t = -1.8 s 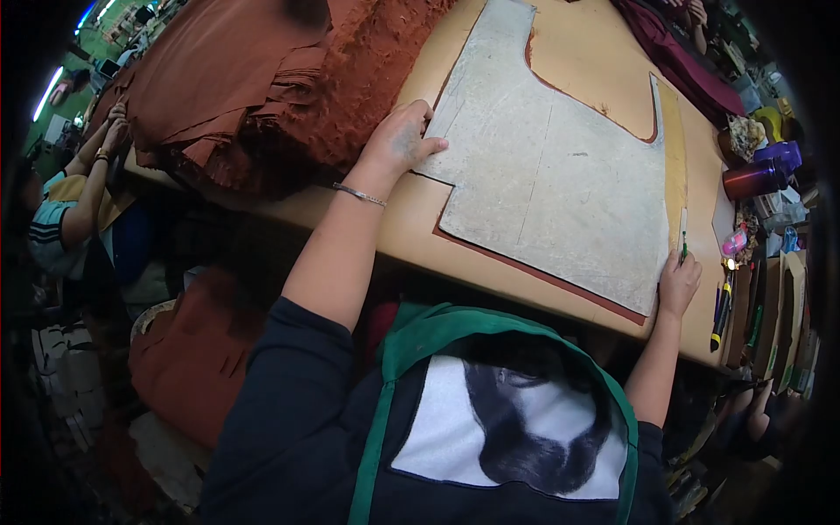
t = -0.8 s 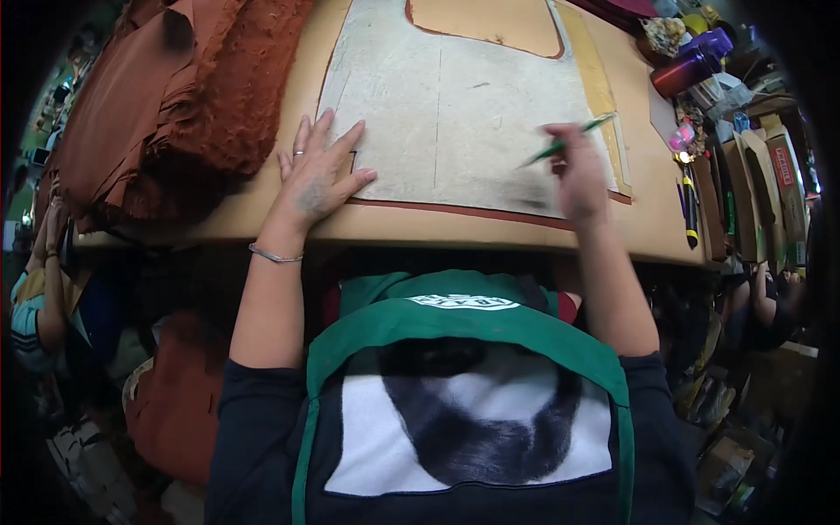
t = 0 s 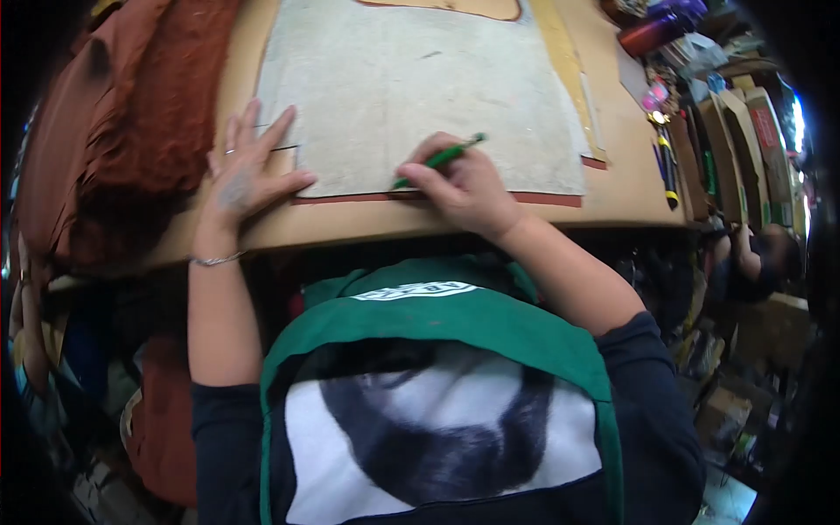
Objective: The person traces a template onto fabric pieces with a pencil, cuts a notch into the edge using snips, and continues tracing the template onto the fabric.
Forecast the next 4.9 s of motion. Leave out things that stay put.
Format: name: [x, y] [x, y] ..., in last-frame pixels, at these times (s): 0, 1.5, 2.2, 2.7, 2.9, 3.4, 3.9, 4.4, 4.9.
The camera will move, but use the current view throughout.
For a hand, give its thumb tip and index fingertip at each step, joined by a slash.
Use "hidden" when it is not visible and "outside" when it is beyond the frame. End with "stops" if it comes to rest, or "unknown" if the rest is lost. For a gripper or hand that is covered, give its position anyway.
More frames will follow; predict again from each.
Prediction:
green pencil: [440, 159] [592, 182] [375, 154] [339, 168] [366, 167] [667, 203] [626, 161] [618, 153] [641, 161]
left hand: [310, 185]/[290, 113] [310, 184]/[292, 114] [311, 184]/[289, 113] [316, 182]/[295, 113] [312, 183]/[291, 112] [302, 179]/[289, 108] [580, 170]/[584, 137] [576, 179]/[583, 130] [574, 174]/[579, 130]
right hand: [409, 170]/[418, 170] [571, 180]/[569, 184] [348, 159]/[358, 162] [307, 177]/[319, 179] [333, 175]/[345, 176] [660, 193]/[657, 192] [605, 151]/[611, 152] [599, 148]/[603, 151] [617, 153]/[625, 156]

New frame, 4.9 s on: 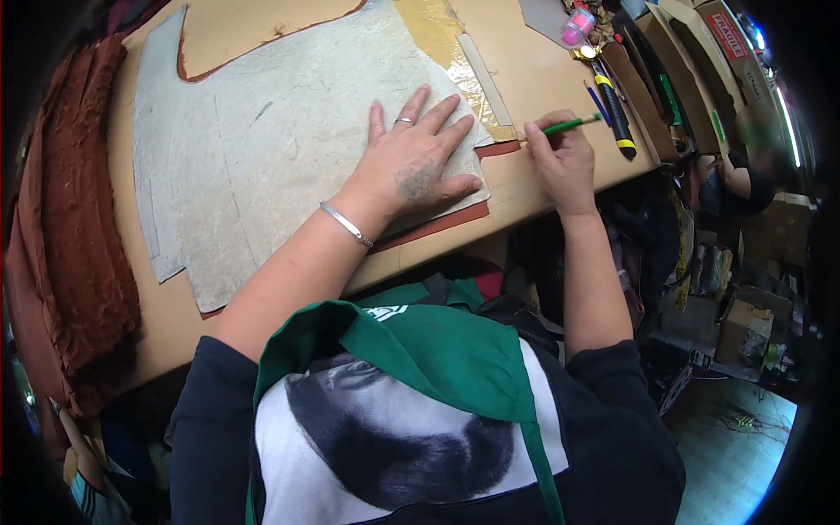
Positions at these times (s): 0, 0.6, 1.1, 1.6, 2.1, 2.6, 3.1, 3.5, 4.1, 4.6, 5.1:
green pencil: [562, 127] [282, 274] [246, 293] [592, 183] [369, 94] [123, 194] [126, 209] [123, 120] [122, 127] [122, 199] [132, 210]
left hand: [469, 179]/[464, 118] [236, 239]/[215, 197] [235, 240]/[212, 200] [258, 257]/[209, 197] [238, 172]/[208, 144] [207, 132]/[186, 101] [195, 135]/[174, 106] [210, 134]/[174, 109] [200, 134]/[167, 112] [199, 132]/[180, 104] [200, 135]/[172, 107]
right hand: [526, 128]/[537, 127] [252, 300]/[269, 287] [221, 315]/[233, 300] [564, 174]/[571, 174] [344, 109]/[348, 108] [131, 225]/[133, 210] [131, 245]/[139, 222] [122, 150]/[130, 138] [122, 154]/[128, 142] [124, 235]/[136, 213] [136, 246]/[146, 218]

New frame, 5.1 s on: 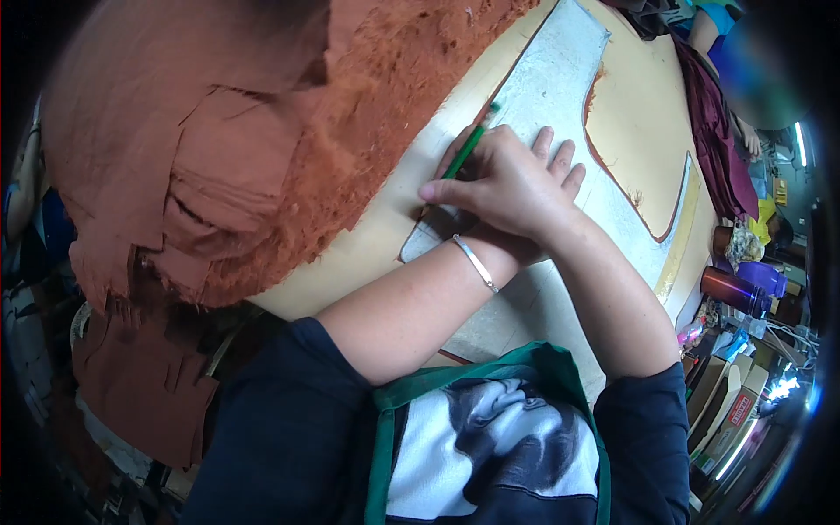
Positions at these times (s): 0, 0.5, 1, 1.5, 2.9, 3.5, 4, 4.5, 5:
green pencil: [461, 157] [555, 48] [588, 12] [582, 9] [522, 104] [534, 99] [544, 85] [553, 58] [628, 83]
left hand: [570, 216]/[584, 158] [574, 233]/[577, 165] [576, 233]/[578, 165] [576, 232]/[578, 165] [576, 213]/[577, 156] [578, 209]/[575, 152] [576, 215]/[572, 159] [574, 237]/[573, 168] [578, 228]/[583, 168]
right hand: [427, 197]/[455, 181] [518, 61]/[530, 60] [553, 10]/[561, 17] [551, 8]/[559, 15] [481, 126]/[495, 126] [489, 107]/[504, 113] [502, 100]/[506, 100] [514, 70]/[531, 74] [615, 57]/[609, 63]

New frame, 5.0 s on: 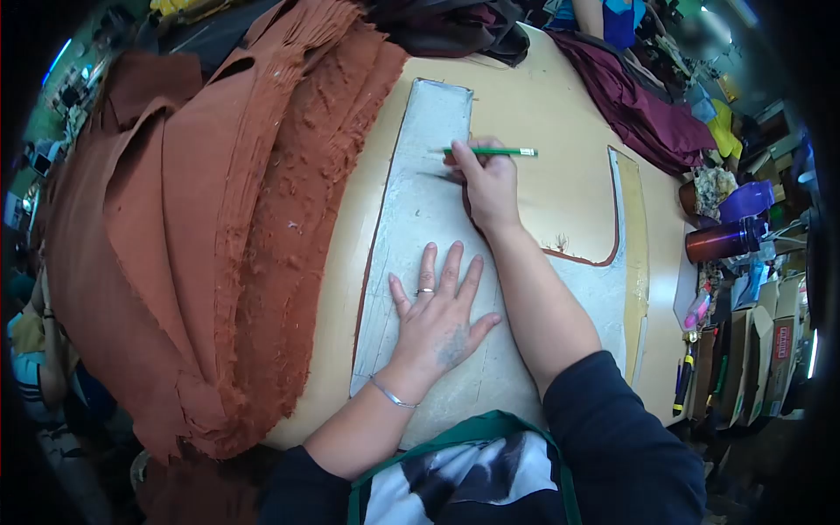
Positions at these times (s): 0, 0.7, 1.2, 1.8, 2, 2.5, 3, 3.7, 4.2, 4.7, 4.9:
green pencil: [484, 151] [517, 141] [459, 56] [457, 51] [475, 54] [469, 55] [464, 50] [510, 93] [475, 177] [492, 159] [558, 114]
left hand: [491, 317]/[474, 262] [465, 117]/[450, 95] [465, 116]/[449, 92] [458, 114]/[449, 93] [457, 115]/[450, 93] [459, 116]/[450, 93] [457, 116]/[450, 92] [458, 118]/[461, 96] [455, 116]/[458, 98] [461, 119]/[458, 98] [461, 123]/[457, 98]
right hand: [458, 136]/[460, 143] [499, 120]/[494, 129] [432, 63]/[439, 66] [434, 67]/[446, 66] [453, 69]/[463, 68] [445, 63]/[452, 63] [447, 64]/[454, 65] [490, 91]/[491, 96] [499, 175]/[488, 160] [506, 159]/[497, 150] [530, 113]/[513, 117]

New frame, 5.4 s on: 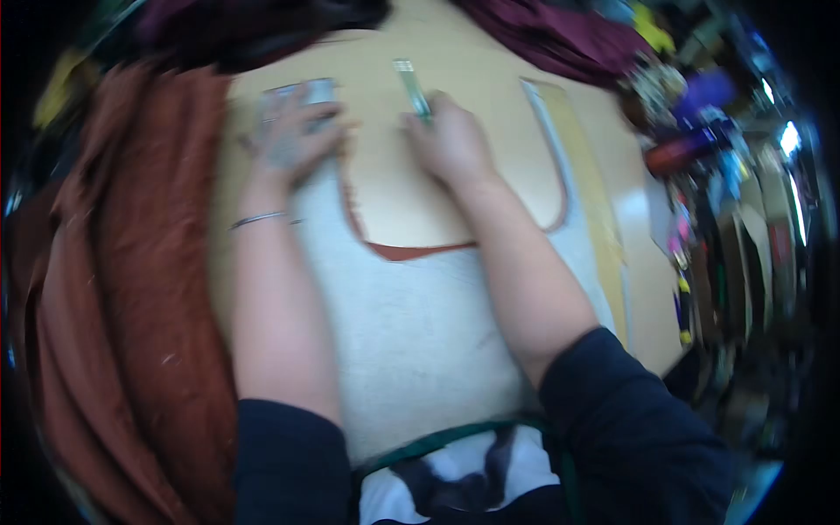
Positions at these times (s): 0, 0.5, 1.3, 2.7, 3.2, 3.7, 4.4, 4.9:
green pencil: [416, 94] [425, 111] stops
black thread snips: hidden hidden [687, 300] [361, 129] [418, 124] [376, 159] [372, 156] [384, 132]
left hand: [339, 138]/[333, 109] [330, 132]/[326, 132] [314, 125]/[321, 119] [329, 122]/[332, 114] [346, 162]/[346, 147] [341, 157]/[335, 156] [341, 148]/[332, 151] [331, 140]/[328, 141]
right hand: [413, 117]/[426, 116] [524, 160]/[527, 156] [685, 302]/[687, 304] [364, 137]/[378, 123] [417, 133]/[429, 123] [386, 166]/[396, 153] [378, 161]/[392, 149] [383, 144]/[399, 132]

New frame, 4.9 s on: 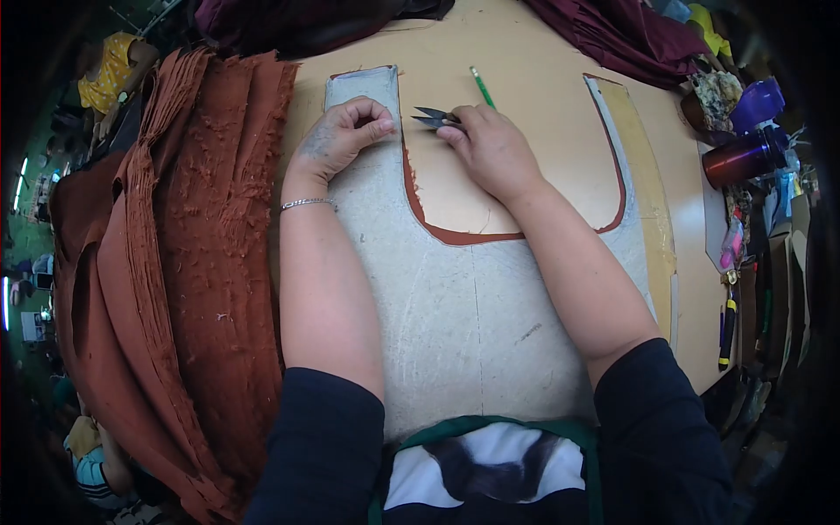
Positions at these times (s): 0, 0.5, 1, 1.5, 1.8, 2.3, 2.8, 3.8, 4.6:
green pencil: [484, 92] [484, 92] [484, 92] [484, 92] [484, 92] [470, 89] [439, 62] [431, 148] [440, 202]
black thread snips: [444, 119] [483, 157] [714, 343] stops
left hand: [392, 124]/[389, 125] [379, 227]/[383, 229] [394, 504]/[388, 507] outside/[369, 501] outside/[431, 481] [384, 123]/[386, 115] [383, 116]/[379, 91] [386, 117]/[377, 92] [400, 212]/[379, 152]
right hand: [442, 131]/[458, 120] [486, 174]/[500, 156] [713, 347]/[717, 341] [709, 322]/[721, 313] [607, 205]/[613, 186] [466, 99]/[474, 95] [421, 57]/[431, 63] [411, 153]/[422, 144] [422, 224]/[429, 209]

